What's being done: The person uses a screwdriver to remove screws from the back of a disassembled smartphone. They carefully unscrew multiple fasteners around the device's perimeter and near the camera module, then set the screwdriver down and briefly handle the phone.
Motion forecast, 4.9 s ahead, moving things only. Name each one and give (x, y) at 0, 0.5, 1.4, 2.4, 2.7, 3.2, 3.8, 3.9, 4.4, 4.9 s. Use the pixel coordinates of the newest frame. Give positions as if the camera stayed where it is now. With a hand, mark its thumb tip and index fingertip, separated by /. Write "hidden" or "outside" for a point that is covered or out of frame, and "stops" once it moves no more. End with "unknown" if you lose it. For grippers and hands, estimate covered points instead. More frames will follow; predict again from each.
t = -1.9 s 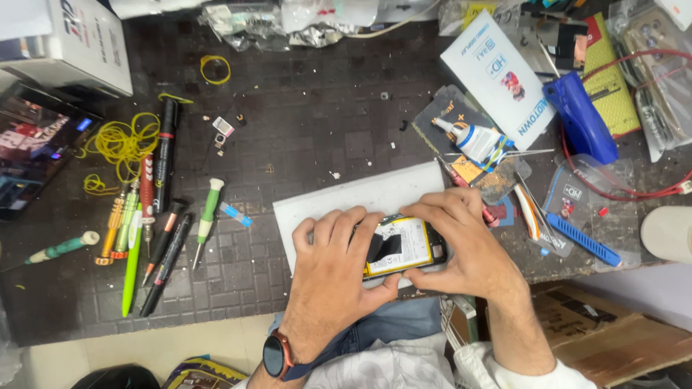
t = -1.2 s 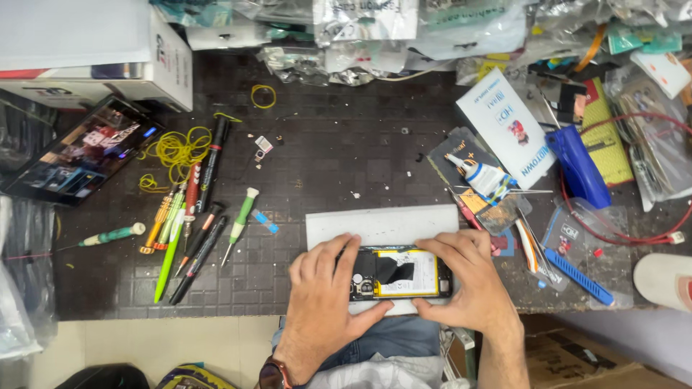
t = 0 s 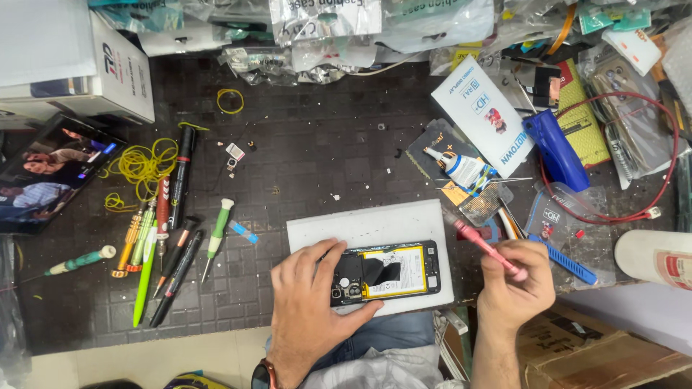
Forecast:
opened black smartphone with yellow-edged battery: (384, 272) (384, 273) (386, 273) (387, 273) (372, 272) (366, 270) (364, 263) stops
pink-red precision screwdriver: (486, 247) (508, 256) (491, 284) (486, 291) (467, 288) (461, 289) (426, 291) (430, 279) (466, 268) (446, 291)
left hand: (378, 305)/(339, 245) (378, 305)/(340, 245) (380, 305)/(341, 245) (379, 307)/(342, 247) (361, 305)/(326, 244) (355, 305)/(326, 244) (354, 296)/(326, 236) stops
right hand: (486, 253)/(502, 254) (532, 261)/(552, 252) (472, 274)/(538, 274) (468, 276)/(524, 282) (450, 272)/(503, 274) (447, 269)/(500, 271) (416, 275)/(435, 262) (416, 267)/(423, 252) (439, 260)/(502, 238) (424, 273)/(455, 269)

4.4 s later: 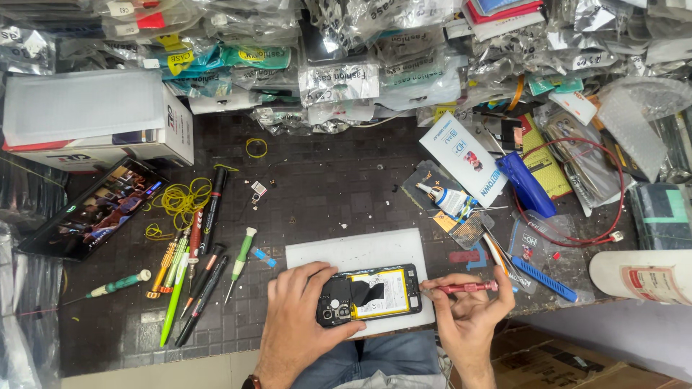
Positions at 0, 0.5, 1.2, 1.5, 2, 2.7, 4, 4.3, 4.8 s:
pink-red precision screwdriver: (461, 287) (442, 303) (435, 291) (435, 287) (436, 300) (442, 289) (432, 299) (430, 301) (452, 297)
right hand: (438, 292)/(492, 267) (424, 303)/(452, 295) (434, 303)/(436, 281) (426, 296)/(428, 261) (414, 294)/(442, 273) (422, 289)/(444, 264) (430, 302)/(436, 284) (420, 300)/(432, 285) (435, 299)/(475, 275)

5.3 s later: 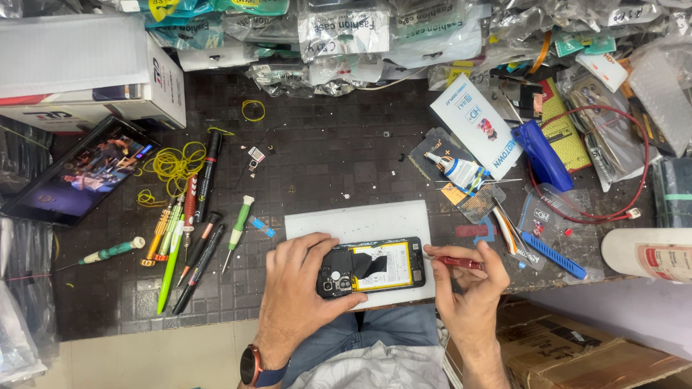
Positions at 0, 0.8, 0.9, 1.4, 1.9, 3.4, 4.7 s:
pink-red precision screwdriver: (457, 261) (462, 263) (461, 263) (451, 267) (451, 261) (455, 253) (442, 253)
right hand: (436, 263)/(479, 240) (442, 262)/(487, 244) (441, 261)/(485, 243) (436, 267)/(457, 252) (429, 246)/(443, 240) (444, 248)/(467, 238) (421, 253)/(427, 226)

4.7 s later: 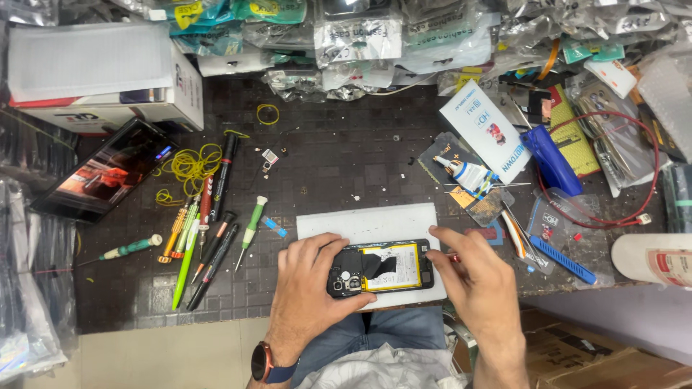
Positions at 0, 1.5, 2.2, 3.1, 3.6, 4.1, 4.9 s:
pink-red precision screwdriver: (450, 256) (443, 265) (451, 261) (445, 265) (448, 266) (440, 241) (421, 203)
right hand: (429, 256)/(436, 229) (438, 266)/(440, 241) (439, 268)/(462, 237) (438, 271)/(458, 248) (437, 271)/(459, 249) (438, 244)/(459, 240) (422, 206)/(438, 203)

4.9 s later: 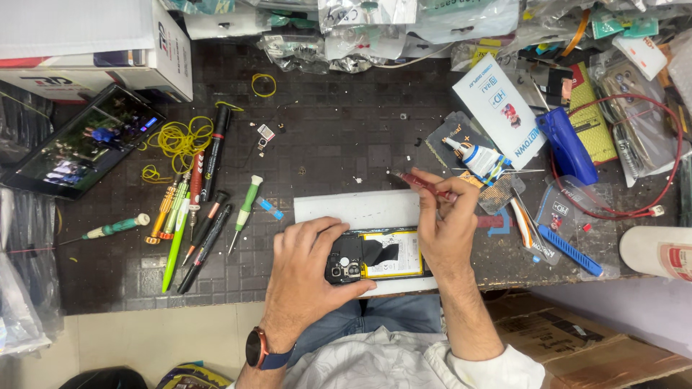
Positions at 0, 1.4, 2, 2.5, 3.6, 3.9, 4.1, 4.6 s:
pink-red precision screwdriver: (424, 186) (471, 226) (472, 241) hidden (460, 224) (455, 225) (452, 225) (450, 217)
right hand: (425, 188)/(442, 186) (461, 224)/(503, 205) (453, 237)/(503, 230) (435, 240)/(438, 224) (443, 229)/(480, 224) (445, 231)/(476, 231) (441, 231)/(468, 225) (437, 227)/(447, 201)

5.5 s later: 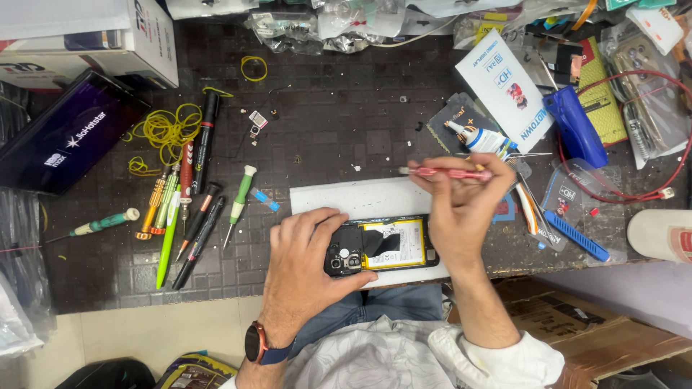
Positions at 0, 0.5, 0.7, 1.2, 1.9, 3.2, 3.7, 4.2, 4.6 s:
pink-red precision screwdriver: (444, 173) (487, 222) (483, 227) (477, 223) (480, 220) (470, 242) (470, 241) (471, 241) (476, 250)
right hand: (439, 173)/(469, 155) (475, 222)/(515, 203) (467, 227)/(510, 207) (460, 225)/(501, 204) (470, 216)/(507, 191) (453, 255)/(491, 203) (452, 252)/(489, 203) (452, 251)/(492, 204) (452, 258)/(505, 217)

